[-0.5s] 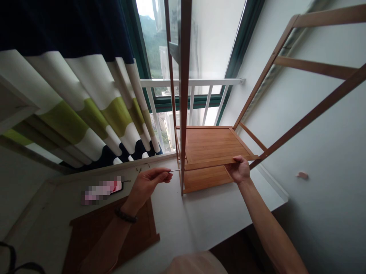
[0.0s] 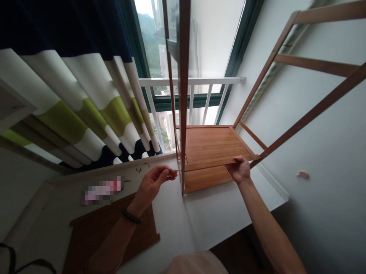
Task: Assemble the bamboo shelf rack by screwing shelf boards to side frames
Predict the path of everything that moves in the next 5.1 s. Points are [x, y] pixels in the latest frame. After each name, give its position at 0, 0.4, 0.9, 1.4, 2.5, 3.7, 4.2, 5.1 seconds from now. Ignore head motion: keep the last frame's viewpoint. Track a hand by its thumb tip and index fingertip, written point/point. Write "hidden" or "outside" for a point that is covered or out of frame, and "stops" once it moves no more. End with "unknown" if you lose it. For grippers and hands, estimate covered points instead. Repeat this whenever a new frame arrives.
metal hex key: [172, 173] [170, 171] [170, 171] [170, 171] [179, 173] [162, 171] stops
small metal screw: hidden [179, 169] [181, 172] [181, 171] [187, 172] [174, 171] stops
left hand: [170, 172]/[171, 171] [175, 169]/[173, 168] [179, 169]/[172, 170] [177, 169]/[170, 171] [175, 170]/[180, 174] [165, 170]/[161, 166] [167, 173]/[168, 172] [169, 172]/[171, 171]
right hand: [235, 158]/[235, 153] [235, 157]/[238, 154] [237, 155]/[240, 151] [236, 154]/[236, 149] [225, 156]/[224, 153] [219, 160]/[217, 158] [216, 161]/[217, 159] [194, 165]/[190, 172]

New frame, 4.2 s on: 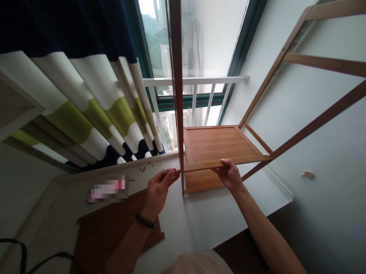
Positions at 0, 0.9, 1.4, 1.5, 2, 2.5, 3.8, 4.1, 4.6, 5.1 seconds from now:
bamboo shelf board: [220, 147] [216, 150] [222, 141] [225, 139] [219, 145] stops
metal hex key: [169, 172] [168, 170] [167, 172] [167, 173] [167, 173] [168, 175] [164, 180] [169, 179] [172, 175] [173, 175]
left hand: [173, 172]/[174, 171] [175, 171]/[176, 170] [176, 173]/[177, 172] [177, 173]/[177, 172] [178, 173]/[178, 173] [177, 175]/[178, 174] [174, 176]/[175, 172] [173, 178]/[178, 174] [171, 174]/[169, 187] [169, 176]/[174, 184]
right hand: [221, 160]/[221, 159] [199, 165]/[195, 171] [196, 168]/[192, 175] [196, 168]/[191, 175] [196, 168]/[183, 179] [193, 169]/[182, 179] [193, 169]/[185, 178] stops

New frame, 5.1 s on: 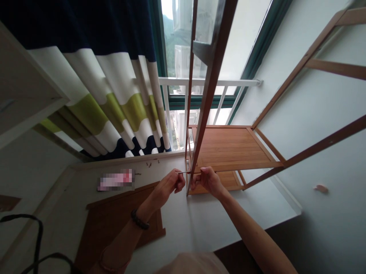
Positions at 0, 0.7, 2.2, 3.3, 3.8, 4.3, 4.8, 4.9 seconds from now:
left hand: [178, 173]/[181, 182] [179, 168]/[186, 165] [177, 171]/[175, 177] [176, 176]/[178, 172] [176, 173]/[179, 164] [176, 179]/[176, 178] [177, 175]/[178, 169] [176, 172]/[178, 167]

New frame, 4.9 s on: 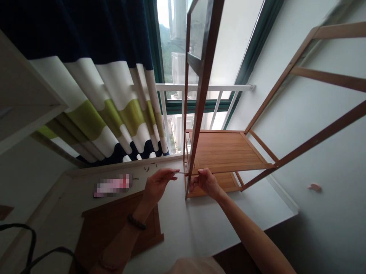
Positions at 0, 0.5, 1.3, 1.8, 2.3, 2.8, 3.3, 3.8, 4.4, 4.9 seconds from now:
bamboo shelf board: [225, 151] [225, 152] [224, 152] [224, 152] [223, 153] [221, 161] [226, 160] [235, 144] [227, 150] [221, 155]
left hand: [174, 175]/[175, 170] [176, 173]/[174, 165] [172, 182]/[178, 178] [174, 174]/[180, 168] [173, 173]/[175, 166] [187, 179]/[189, 172] [187, 176]/[189, 168] [189, 175]/[188, 174] [188, 175]/[189, 172] [176, 177]/[176, 183]
right hand: [199, 171]/[188, 178] [199, 170]/[187, 178] [199, 170]/[188, 178] [199, 170]/[188, 178] [200, 172]/[190, 177] [200, 172]/[194, 176] [201, 171]/[203, 178] [203, 167]/[207, 177] [204, 169]/[206, 176] [212, 167]/[217, 176]

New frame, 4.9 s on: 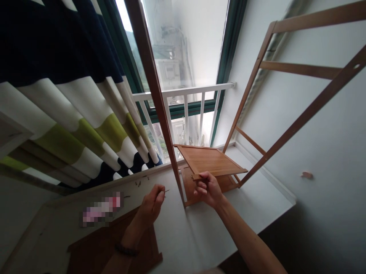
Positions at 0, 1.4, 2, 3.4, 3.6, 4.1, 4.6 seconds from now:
bamboo shelf board: [208, 161] [196, 179] [222, 203] [209, 184] [210, 183] [210, 181] [213, 187]
metal hex key: [166, 191] [162, 212] [165, 211] [164, 206] [165, 204] [165, 207] [158, 210]
left hand: [164, 192]/[164, 198] [161, 218]/[162, 217] [161, 213]/[162, 211] [161, 208]/[162, 207] [163, 206]/[163, 205] [165, 208]/[165, 209] [158, 209]/[157, 209]
right hand: [200, 175]/[206, 184] [212, 194]/[210, 191] [207, 222]/[210, 218] [201, 199]/[200, 214] [205, 201]/[205, 214] [196, 198]/[202, 205] [203, 205]/[209, 220]

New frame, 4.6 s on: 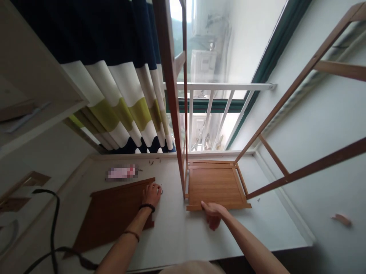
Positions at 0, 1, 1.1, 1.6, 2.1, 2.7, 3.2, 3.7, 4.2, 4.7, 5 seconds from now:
bamboo shelf board: [215, 188] [239, 169] [247, 159] [229, 131] [236, 135] [220, 127] [245, 138] [249, 150] [255, 156] [250, 153] [251, 150]
metal hex key: [161, 190] hidden hidden hidden hidden [152, 197] stops
bamboo side frame: [178, 103] [183, 118] [182, 120] [177, 120] [171, 119] [170, 113] [179, 120] [188, 132] [176, 143] [184, 138] [183, 136]
left hand: [160, 189]/[160, 189] [169, 166]/[174, 166] [174, 168]/[178, 168] [176, 151]/[181, 152] [176, 159]/[180, 156] [170, 160]/[177, 160] [177, 170]/[179, 171] [183, 187]/[189, 183] [181, 194]/[175, 203] [187, 191]/[189, 194] [188, 191]/[186, 195]
right hand: [200, 201]/[202, 217] [222, 191]/[226, 189] [227, 179]/[232, 178] [223, 146]/[229, 148] [225, 147]/[231, 150] [230, 146]/[235, 148] [231, 153]/[237, 155] [241, 167]/[245, 169] [242, 172]/[247, 175] [239, 168]/[247, 169] [240, 168]/[246, 170]

